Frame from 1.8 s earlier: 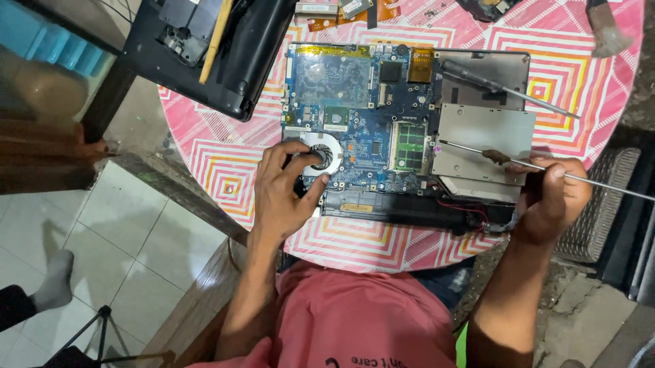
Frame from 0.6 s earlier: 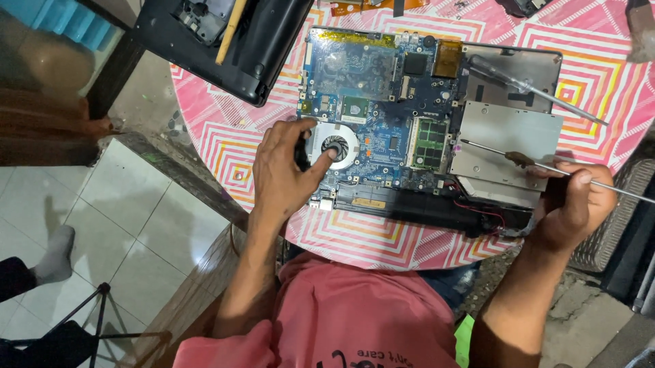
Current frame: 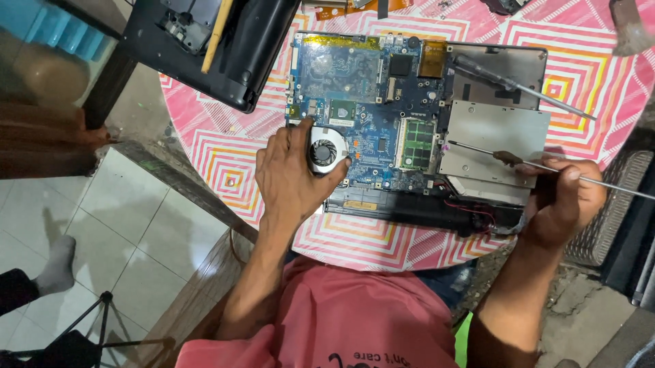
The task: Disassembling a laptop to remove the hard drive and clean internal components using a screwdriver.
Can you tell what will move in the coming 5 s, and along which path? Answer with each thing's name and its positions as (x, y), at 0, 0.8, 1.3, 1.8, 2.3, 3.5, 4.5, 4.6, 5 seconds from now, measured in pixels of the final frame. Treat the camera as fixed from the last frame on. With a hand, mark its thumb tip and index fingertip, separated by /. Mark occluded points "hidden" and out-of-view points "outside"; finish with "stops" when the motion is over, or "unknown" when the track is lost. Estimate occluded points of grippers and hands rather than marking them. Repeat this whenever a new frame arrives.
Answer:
long screwdriver with blue and white handle: (577, 177) (577, 176) (579, 177) (579, 178) (581, 178) (580, 178) (577, 215) (579, 217) (579, 212)
left hand: (347, 161)/(309, 120) (301, 195)/(295, 163) (299, 214)/(299, 169) (295, 213)/(300, 169) (309, 161)/(297, 167) (307, 151)/(292, 166) (312, 156)/(295, 159) (309, 150)/(294, 158) (311, 150)/(296, 157)
right hand: (571, 171)/(550, 167) (572, 170)/(553, 166) (575, 170)/(555, 166) (575, 172)/(555, 168) (573, 170)/(555, 169) (577, 173)/(558, 172) (589, 209)/(571, 224) stops

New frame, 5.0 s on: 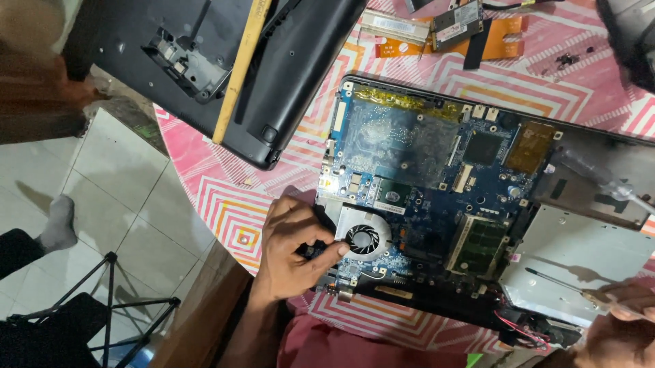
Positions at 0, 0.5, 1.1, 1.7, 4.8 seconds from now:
long screwdriver with blue and white handle: (637, 313) outside outside outside hidden
left hand: (349, 243)/(328, 245) (335, 247)/(319, 252) (326, 244)/(315, 196) (327, 239)/(327, 204) outside
right hand: outside/(623, 321) outside/(646, 300) stops

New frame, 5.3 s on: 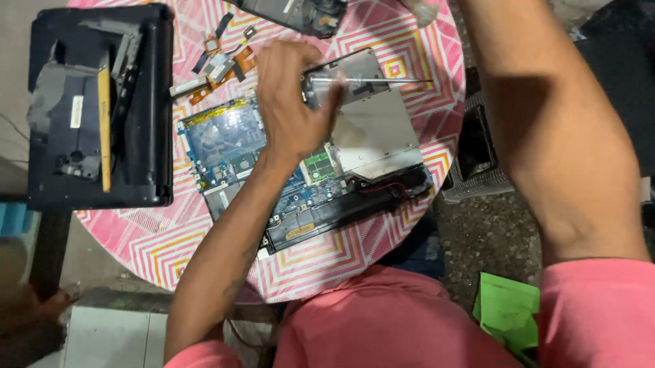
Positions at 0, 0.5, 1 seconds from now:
long screwdriver with blue and white handle: hidden (541, 54) (456, 161)
left hand: (347, 81)/(324, 61) (394, 166)/(373, 99) (385, 158)/(379, 81)

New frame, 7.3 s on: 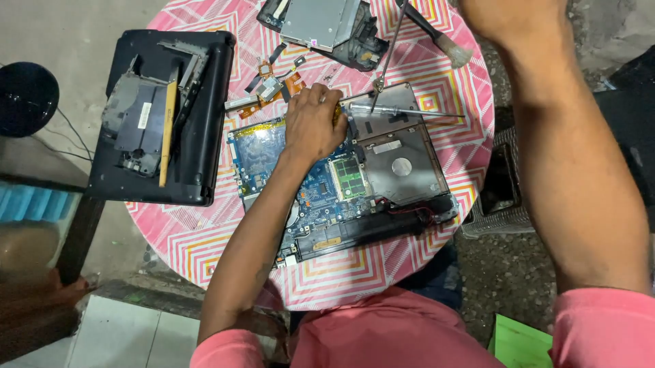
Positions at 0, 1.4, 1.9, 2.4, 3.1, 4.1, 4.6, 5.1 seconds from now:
long screwdriver with blue and white handle: hidden (363, 29) (360, 32) (357, 35) (349, 47) (347, 54) stops
left hand: (344, 118)/(340, 103) (345, 97)/(350, 97) (348, 99)/(348, 97) (350, 96)/(346, 99) (348, 95)/(345, 97) (355, 100)/(338, 100) stops

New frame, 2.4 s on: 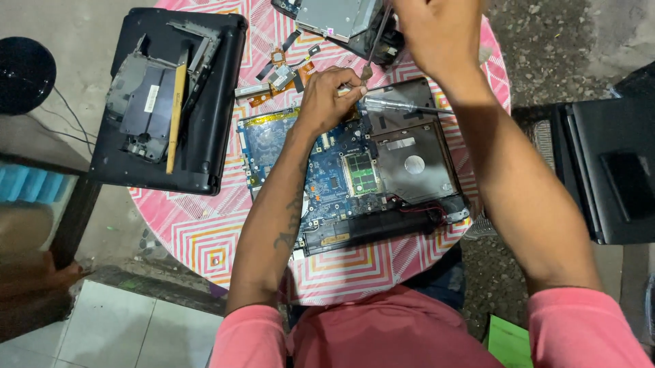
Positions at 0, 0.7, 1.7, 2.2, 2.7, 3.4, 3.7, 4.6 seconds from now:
long screwdriver with blue and white handle: (383, 22) (373, 35) (370, 43) (372, 45) (371, 47) (393, 26) (416, 24) (509, 120)
left hand: (365, 87)/(361, 91) (364, 86)/(360, 89) (371, 92)/(354, 91) (363, 90)/(355, 94) (365, 93)/(359, 91) (359, 87)/(360, 88) (332, 74)/(333, 58) (296, 82)/(301, 89)
right hand: outside/(429, 7) (371, 10)/(375, 31) (371, 19)/(388, 30) (371, 27)/(378, 35) (370, 29)/(375, 40) outside/(438, 31) outside/(446, 38) (503, 132)/(486, 153)

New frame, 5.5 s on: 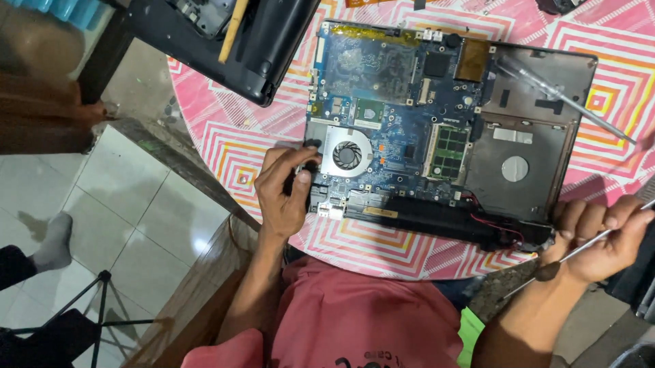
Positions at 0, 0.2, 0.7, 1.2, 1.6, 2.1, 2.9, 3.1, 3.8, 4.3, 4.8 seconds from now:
long screwdriver with blue and white handle: (612, 230) (611, 234) (606, 239) (597, 238) (590, 248) (590, 247) (612, 228) (615, 225) (654, 203) outside outside
left hand: (305, 174)/(316, 153) (310, 173)/(314, 153) (297, 172)/(310, 155) (340, 217)/(319, 163) (338, 217)/(307, 164) (338, 220)/(303, 167) (342, 220)/(304, 173) (342, 221)/(307, 173) (344, 220)/(315, 174) (349, 221)/(325, 177) (349, 219)/(327, 176)
right hand: (645, 214)/(605, 225) (646, 214)/(610, 226) (630, 221)/(611, 226) (626, 220)/(608, 230) (613, 221)/(599, 244) (618, 219)/(595, 241) (648, 209)/(611, 221) (652, 207)/(611, 219) outside/(615, 222) stops

